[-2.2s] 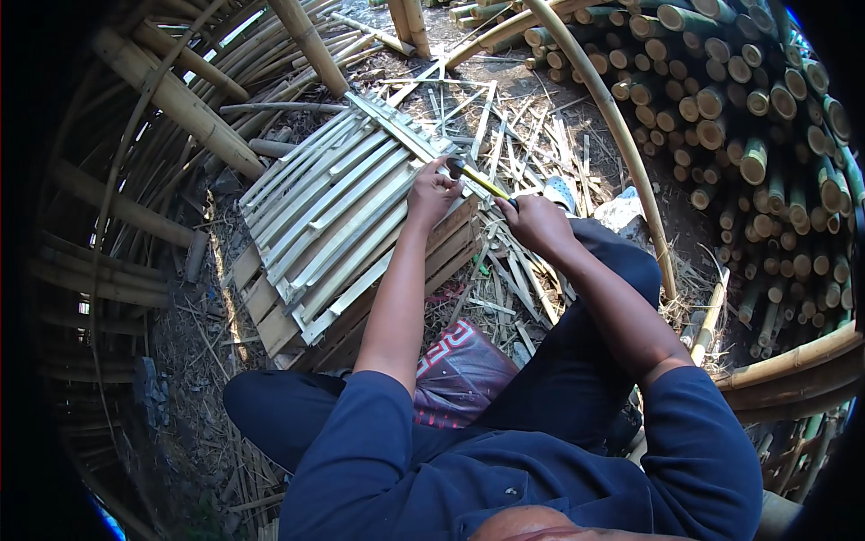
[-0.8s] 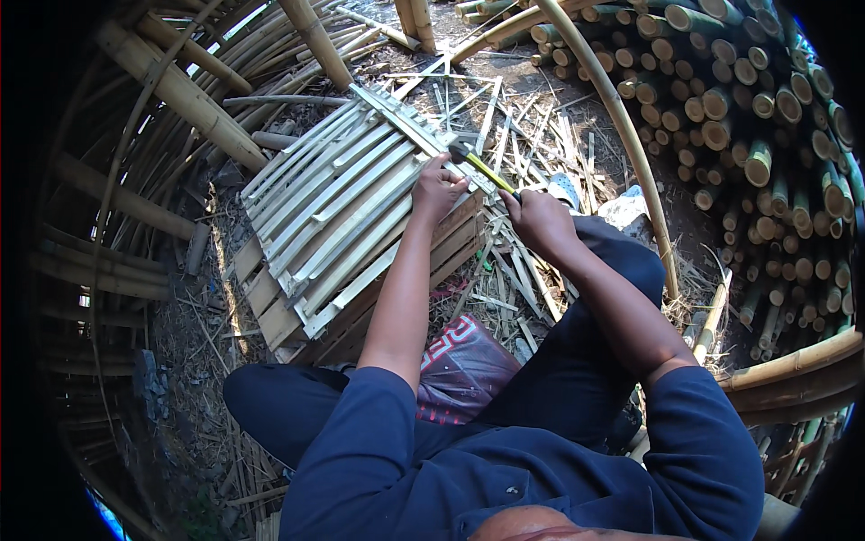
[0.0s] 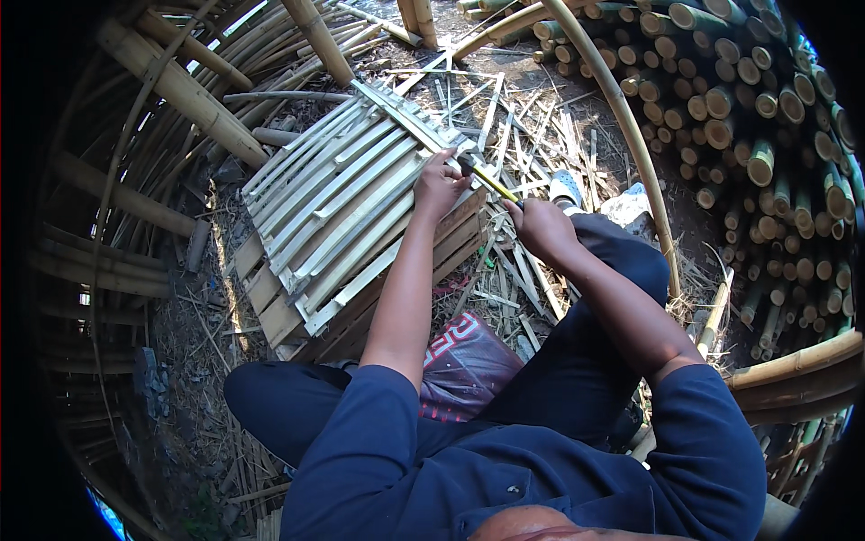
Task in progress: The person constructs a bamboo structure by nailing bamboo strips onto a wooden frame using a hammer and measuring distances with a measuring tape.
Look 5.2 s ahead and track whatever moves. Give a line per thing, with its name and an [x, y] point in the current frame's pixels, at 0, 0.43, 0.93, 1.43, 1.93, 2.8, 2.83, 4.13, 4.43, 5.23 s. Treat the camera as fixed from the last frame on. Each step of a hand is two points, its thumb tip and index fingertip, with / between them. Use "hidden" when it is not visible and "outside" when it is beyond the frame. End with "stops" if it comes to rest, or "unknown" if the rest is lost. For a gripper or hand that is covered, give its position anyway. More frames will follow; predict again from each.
claw hammer with yellow and black handle: [491, 181] [490, 180] [486, 171] [494, 164] [492, 179] [495, 168] [495, 167] [503, 151] [502, 151] [490, 179]
left hand: [473, 177]/[463, 183] [471, 176]/[461, 180] [469, 176]/[460, 181] [469, 176]/[461, 181] [470, 176]/[461, 181] [465, 178]/[456, 173] [466, 178]/[456, 172] [444, 130]/[439, 131] [441, 128]/[436, 122] [445, 129]/[441, 124]
right hand: [507, 202]/[525, 226] [504, 203]/[522, 224] [502, 195]/[521, 215] [504, 194]/[522, 217] [504, 200]/[524, 226] [506, 190]/[529, 220] [507, 189]/[530, 219] [514, 173]/[535, 205] [515, 173]/[536, 204] [510, 199]/[536, 214]

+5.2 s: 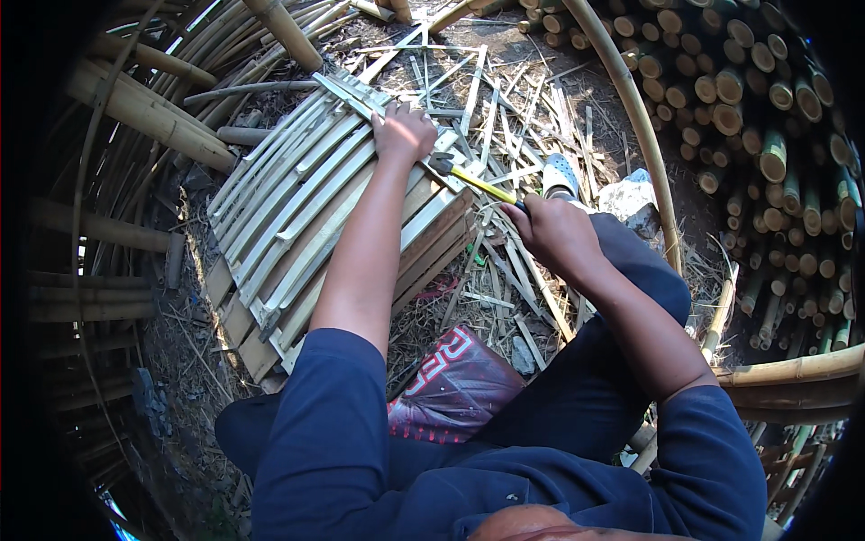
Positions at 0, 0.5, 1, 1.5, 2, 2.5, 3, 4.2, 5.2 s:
claw hammer with yellow and black handle: [480, 184] [482, 180] [486, 186] [488, 146] [466, 131] [466, 131] [466, 130] [481, 120] [487, 178]
left hand: [424, 118]/[419, 111] [425, 118]/[420, 113] [427, 118]/[421, 111] [427, 120]/[422, 111] [419, 113]/[419, 104] [439, 157]/[442, 142] [442, 169]/[444, 157] [447, 179]/[441, 176] [454, 179]/[444, 184]
right hand: [505, 209]/[535, 223] [509, 208]/[539, 217] [510, 209]/[540, 218] [492, 190]/[511, 204] [453, 183]/[483, 181] [454, 183]/[475, 173] [450, 180]/[474, 174] [483, 150]/[493, 171] [514, 206]/[531, 222]

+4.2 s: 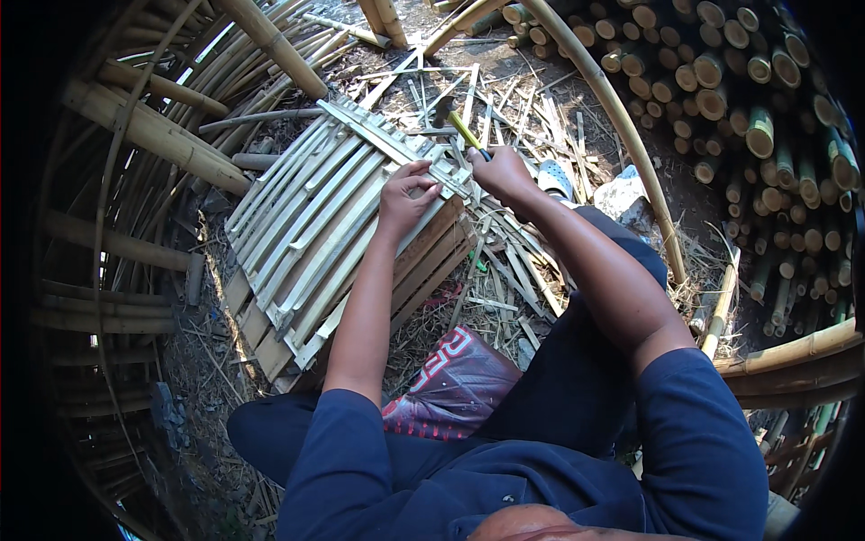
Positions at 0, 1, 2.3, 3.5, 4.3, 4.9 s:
claw hammer with yellow and black handle: [464, 131] [470, 182] [470, 189] [465, 176] [470, 191] [472, 183]
right hand: [467, 158]/[479, 177] [495, 204]/[514, 218] [491, 212]/[509, 222] [490, 213]/[509, 222] [491, 216]/[511, 227] [494, 210]/[512, 223]

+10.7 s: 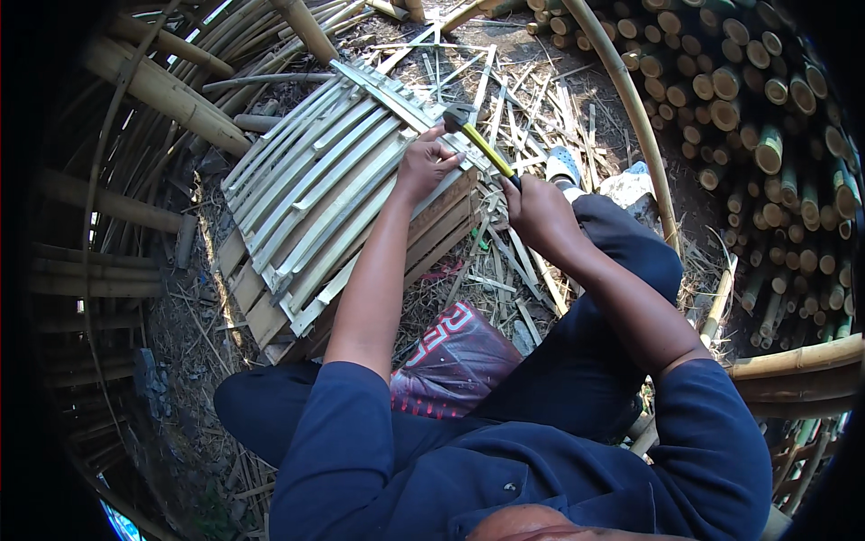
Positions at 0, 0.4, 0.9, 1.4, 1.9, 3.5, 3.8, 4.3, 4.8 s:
left hand: [462, 156]/[455, 163] [463, 157]/[455, 162] [453, 157]/[451, 142] [440, 150]/[448, 139] [437, 145]/[450, 131] [436, 116]/[426, 99] stops

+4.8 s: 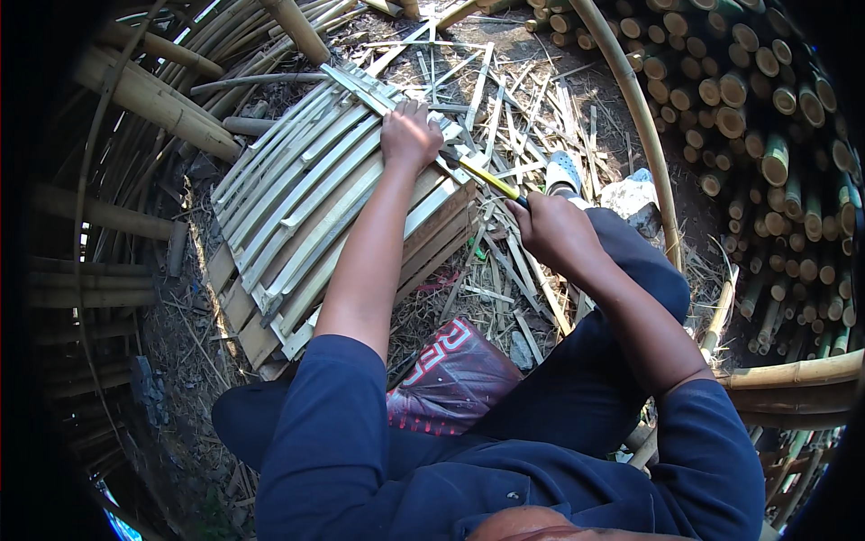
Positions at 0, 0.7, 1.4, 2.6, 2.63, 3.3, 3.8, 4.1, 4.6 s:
claw hammer with yellow and black handle: [487, 177] [490, 154] [459, 125] [471, 126] [472, 125] stops
left hand: [433, 123]/[423, 107] [434, 121]/[424, 105] [420, 114]/[424, 100] [436, 155]/[440, 149] [439, 156]/[442, 150] [456, 166]/[451, 161] stops
right hand: [510, 205]/[535, 223] [503, 184]/[527, 212] [454, 178]/[485, 176] [458, 175]/[483, 176] stops

